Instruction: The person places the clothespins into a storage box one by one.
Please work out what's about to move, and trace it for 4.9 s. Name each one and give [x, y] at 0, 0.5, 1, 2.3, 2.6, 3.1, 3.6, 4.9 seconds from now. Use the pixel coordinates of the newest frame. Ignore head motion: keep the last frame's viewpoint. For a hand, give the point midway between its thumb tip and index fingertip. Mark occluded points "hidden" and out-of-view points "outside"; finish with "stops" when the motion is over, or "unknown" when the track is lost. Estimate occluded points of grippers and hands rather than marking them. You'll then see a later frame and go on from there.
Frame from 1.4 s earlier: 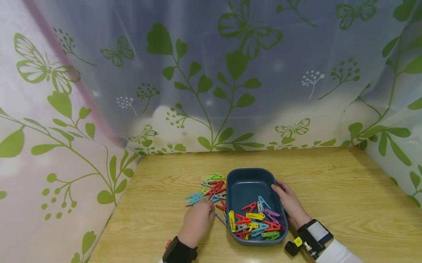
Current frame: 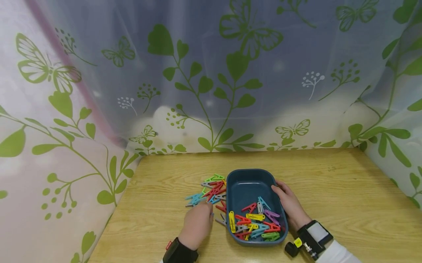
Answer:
light blue clothespin: hidden hidden [237, 206] [245, 222] stops
left hand: [212, 211] [215, 204] [237, 213] [241, 222] [239, 218] [224, 201] [216, 208] [214, 215]

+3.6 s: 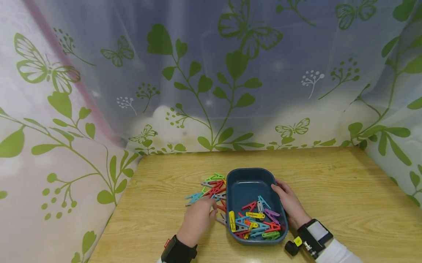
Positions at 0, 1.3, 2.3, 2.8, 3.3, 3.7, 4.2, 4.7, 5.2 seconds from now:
gray clothespin: [222, 218] [221, 218] [235, 201] [237, 208] [241, 211] stops
left hand: [216, 207] [214, 215] [231, 203] [233, 208] [232, 201] [219, 193] [218, 200] [217, 205] [215, 207]

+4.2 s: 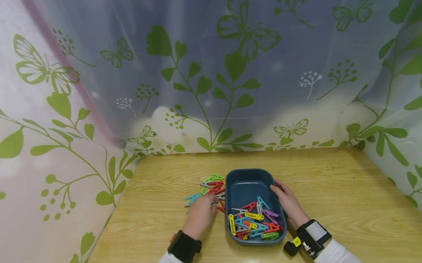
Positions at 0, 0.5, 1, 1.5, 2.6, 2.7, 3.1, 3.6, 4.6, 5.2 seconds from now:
red clothespin: [221, 207] [220, 208] [220, 209] [219, 196] [241, 211] [241, 212] [240, 211] stops
left hand: [217, 201] [216, 206] [214, 207] [214, 197] [234, 211] [234, 212] [234, 212] [227, 201] [205, 196] [203, 197]

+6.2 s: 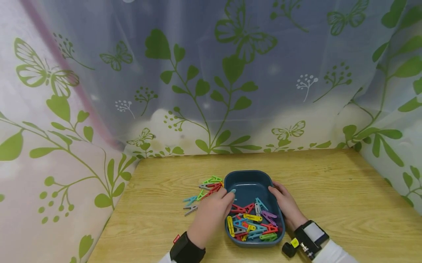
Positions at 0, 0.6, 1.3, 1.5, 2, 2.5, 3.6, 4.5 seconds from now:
light blue clothespin: [232, 192] [237, 212] stops
gray clothespin: [191, 210] [191, 210] [191, 210] [191, 210] [192, 209] [193, 209] [193, 207] [235, 206]
left hand: [232, 197] [236, 207] [233, 207] [225, 203] [200, 201] [191, 204] [188, 202] [226, 203]

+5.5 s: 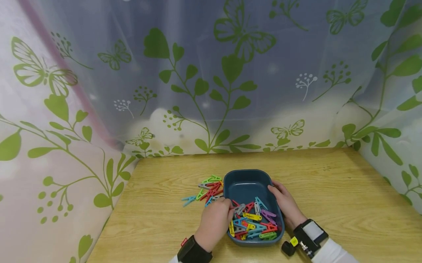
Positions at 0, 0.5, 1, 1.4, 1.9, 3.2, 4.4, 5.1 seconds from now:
light blue clothespin: [189, 200] [189, 200] [189, 200] [189, 200] [190, 199] [189, 194] [245, 204] [254, 216]
left hand: [232, 207] [221, 197] [192, 191] [185, 199] [183, 203] [184, 197] [235, 207] [245, 213]

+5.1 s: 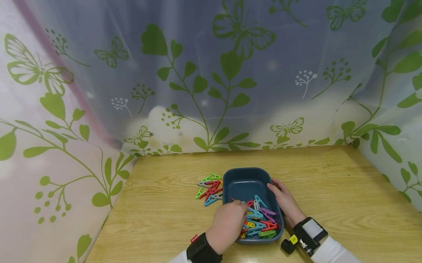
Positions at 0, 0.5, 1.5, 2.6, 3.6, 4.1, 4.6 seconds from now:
red clothespin: [206, 193] [206, 193] [206, 193] [209, 192] [231, 200] [244, 204] [260, 217]
left hand: [245, 212] [240, 206] [202, 191] [204, 197] [210, 189] [235, 206] [247, 216]

